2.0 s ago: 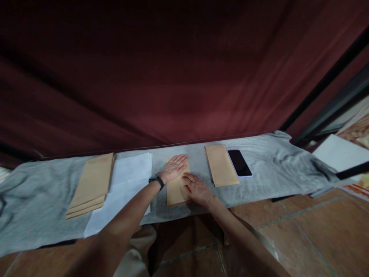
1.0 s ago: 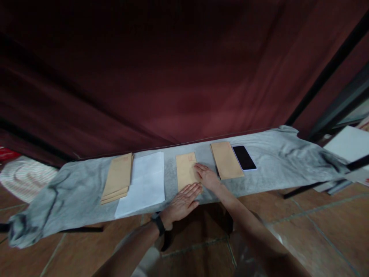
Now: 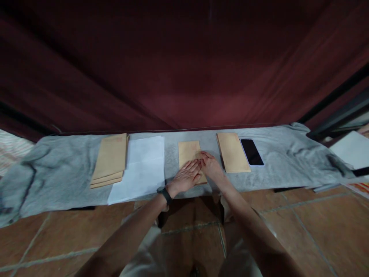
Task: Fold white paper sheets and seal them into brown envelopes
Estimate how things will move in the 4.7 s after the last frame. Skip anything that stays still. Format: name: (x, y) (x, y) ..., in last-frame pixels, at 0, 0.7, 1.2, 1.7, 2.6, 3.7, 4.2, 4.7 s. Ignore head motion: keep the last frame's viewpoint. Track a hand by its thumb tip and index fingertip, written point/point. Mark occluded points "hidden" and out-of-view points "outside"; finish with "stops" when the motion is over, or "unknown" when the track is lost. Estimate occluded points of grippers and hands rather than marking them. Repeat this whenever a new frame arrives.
left hand: (201, 176)/(202, 165) (199, 182)/(204, 177) (196, 181)/(201, 176) (190, 181)/(193, 181) (203, 199)/(201, 179) (198, 201)/(187, 179) (192, 197)/(186, 179) (184, 179)/(183, 167)
right hand: (202, 161)/(197, 155) (204, 170)/(198, 167) (202, 181)/(201, 180) (202, 178)/(201, 179) (191, 190)/(188, 176) (202, 192)/(203, 173) (192, 198)/(193, 179) (193, 189)/(196, 175)

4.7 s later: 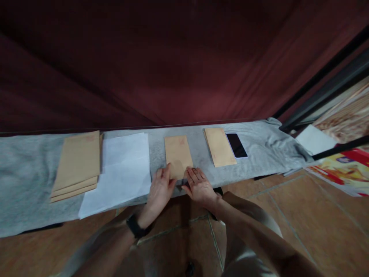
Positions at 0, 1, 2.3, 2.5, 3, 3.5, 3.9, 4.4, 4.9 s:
left hand: (173, 178)/(170, 165) (173, 166)/(170, 155) (175, 167)/(176, 159) (170, 168)/(170, 158) (192, 188)/(187, 171) (196, 195)/(185, 173) (194, 192)/(185, 173) (185, 183)/(185, 174) (178, 167)/(179, 155)
right hand: (182, 188)/(185, 172) (191, 174)/(183, 164) (187, 172)/(183, 176) (192, 167)/(187, 166) (186, 176)/(184, 165) (192, 172)/(191, 160) (183, 169)/(179, 161) (182, 162)/(179, 152) (181, 170)/(179, 158)

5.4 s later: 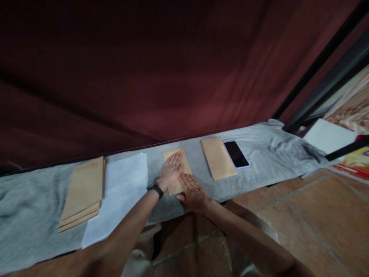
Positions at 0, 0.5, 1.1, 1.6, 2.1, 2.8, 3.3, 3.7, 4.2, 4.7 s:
left hand: (181, 166)/(181, 156) (184, 156)/(184, 149) (186, 165)/(186, 156) (187, 176)/(189, 166) (190, 190)/(192, 177) (194, 205)/(195, 189) (197, 210)/(195, 192) (192, 213)/(188, 193) (184, 186)/(183, 174) (184, 163)/(183, 155)
right hand: (177, 197)/(179, 178) (178, 199)/(180, 179) (184, 200)/(179, 185) unknown

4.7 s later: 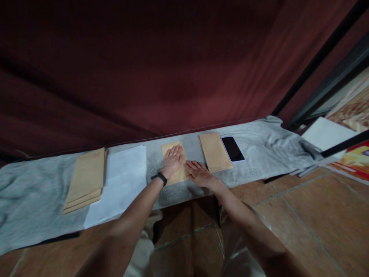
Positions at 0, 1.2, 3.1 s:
brown paper envelope: (175, 162) (175, 162) (189, 146)
left hand: (181, 156)/(181, 148) (182, 176)/(182, 165) (190, 169)/(187, 165)
right hand: (188, 177)/(185, 166) (189, 173)/(187, 165) (201, 159)/(206, 162)

